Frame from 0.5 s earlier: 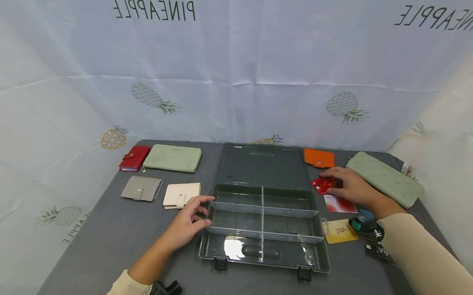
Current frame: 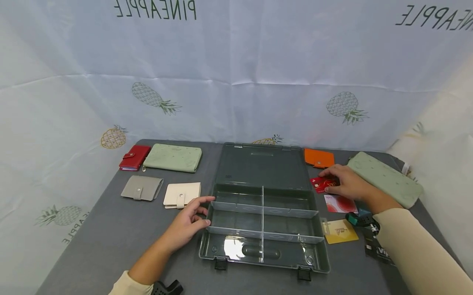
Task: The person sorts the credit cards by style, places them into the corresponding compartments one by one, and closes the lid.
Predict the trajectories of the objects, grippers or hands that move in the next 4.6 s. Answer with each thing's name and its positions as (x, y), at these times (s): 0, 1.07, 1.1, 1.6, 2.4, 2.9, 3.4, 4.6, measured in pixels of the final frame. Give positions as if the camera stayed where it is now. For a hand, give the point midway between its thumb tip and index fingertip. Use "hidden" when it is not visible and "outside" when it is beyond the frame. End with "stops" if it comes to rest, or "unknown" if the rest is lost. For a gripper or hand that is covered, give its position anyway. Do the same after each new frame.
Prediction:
red VIP card: (324, 184) (327, 180) (326, 180) (312, 175) (265, 181) (244, 189) (238, 196) (236, 201)
right hand: (325, 185) (333, 175) (333, 174) (320, 170) (271, 174) (247, 183) (241, 191) (240, 198)

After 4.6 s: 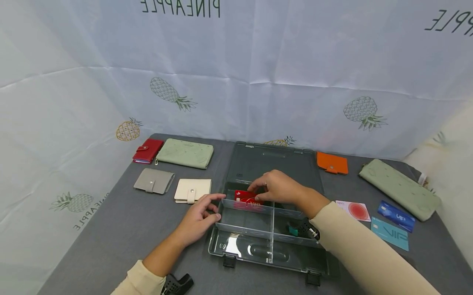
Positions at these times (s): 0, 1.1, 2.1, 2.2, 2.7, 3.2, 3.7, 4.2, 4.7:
pink card with red circle: (354, 211) (354, 211) (354, 211) (354, 211) (353, 210) (355, 208) (354, 203) (349, 194) (325, 195)
right hand: (251, 197) (281, 191) (347, 200) (350, 202) (348, 211) (350, 206) (352, 198) (347, 189) (325, 189)

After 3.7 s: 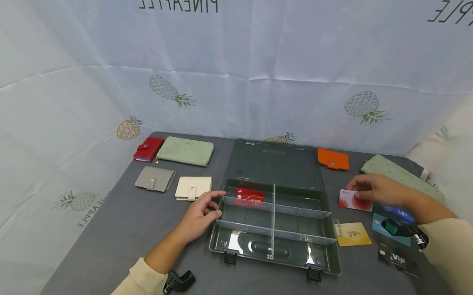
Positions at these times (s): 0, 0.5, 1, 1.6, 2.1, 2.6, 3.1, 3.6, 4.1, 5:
pink card with red circle: (356, 200) (350, 191) (326, 192) (305, 200) (299, 205) stops
right hand: (354, 195) (348, 185) (325, 186) (303, 193) (296, 200) (296, 201) (305, 200) (337, 196) (379, 203) (390, 208)

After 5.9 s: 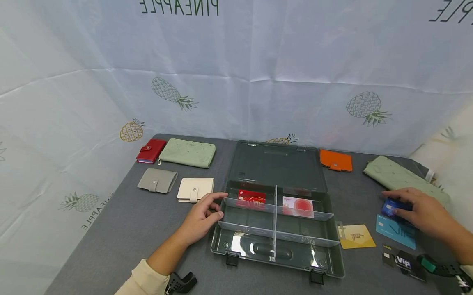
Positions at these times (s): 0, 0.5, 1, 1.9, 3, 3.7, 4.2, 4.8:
dark blue VIP card: (398, 211) (399, 205) (372, 199) (307, 204) (254, 216) (248, 220) (252, 221) (252, 221)
right hand: (393, 206) (393, 195) (365, 188) (295, 195) (242, 207) (239, 218) (243, 216) (275, 215)

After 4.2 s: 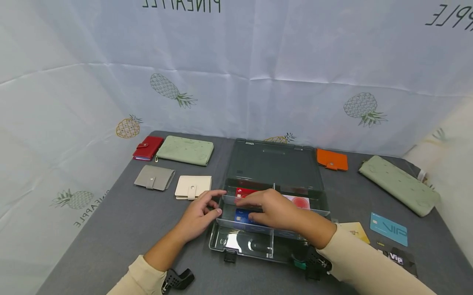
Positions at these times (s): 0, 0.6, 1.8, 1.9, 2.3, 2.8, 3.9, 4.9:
light blue VIP card: (389, 229) (389, 229) (388, 225) (389, 225) (389, 226) (390, 226) (331, 214) (300, 227)
right hand: (242, 214) (273, 212) (378, 223) (383, 225) (390, 227) (395, 218) (336, 208) (301, 225)

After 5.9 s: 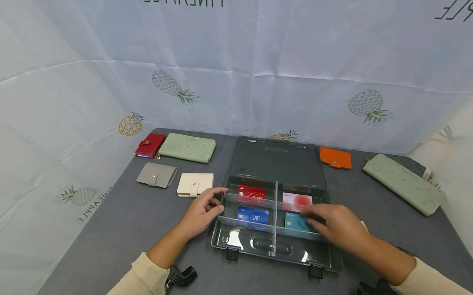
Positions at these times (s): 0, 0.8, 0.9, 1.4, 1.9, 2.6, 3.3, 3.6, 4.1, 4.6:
right hand: (306, 221) (266, 211) (259, 211) (249, 213) (244, 204) (257, 209) (329, 216) (352, 222) (353, 235) (359, 231)

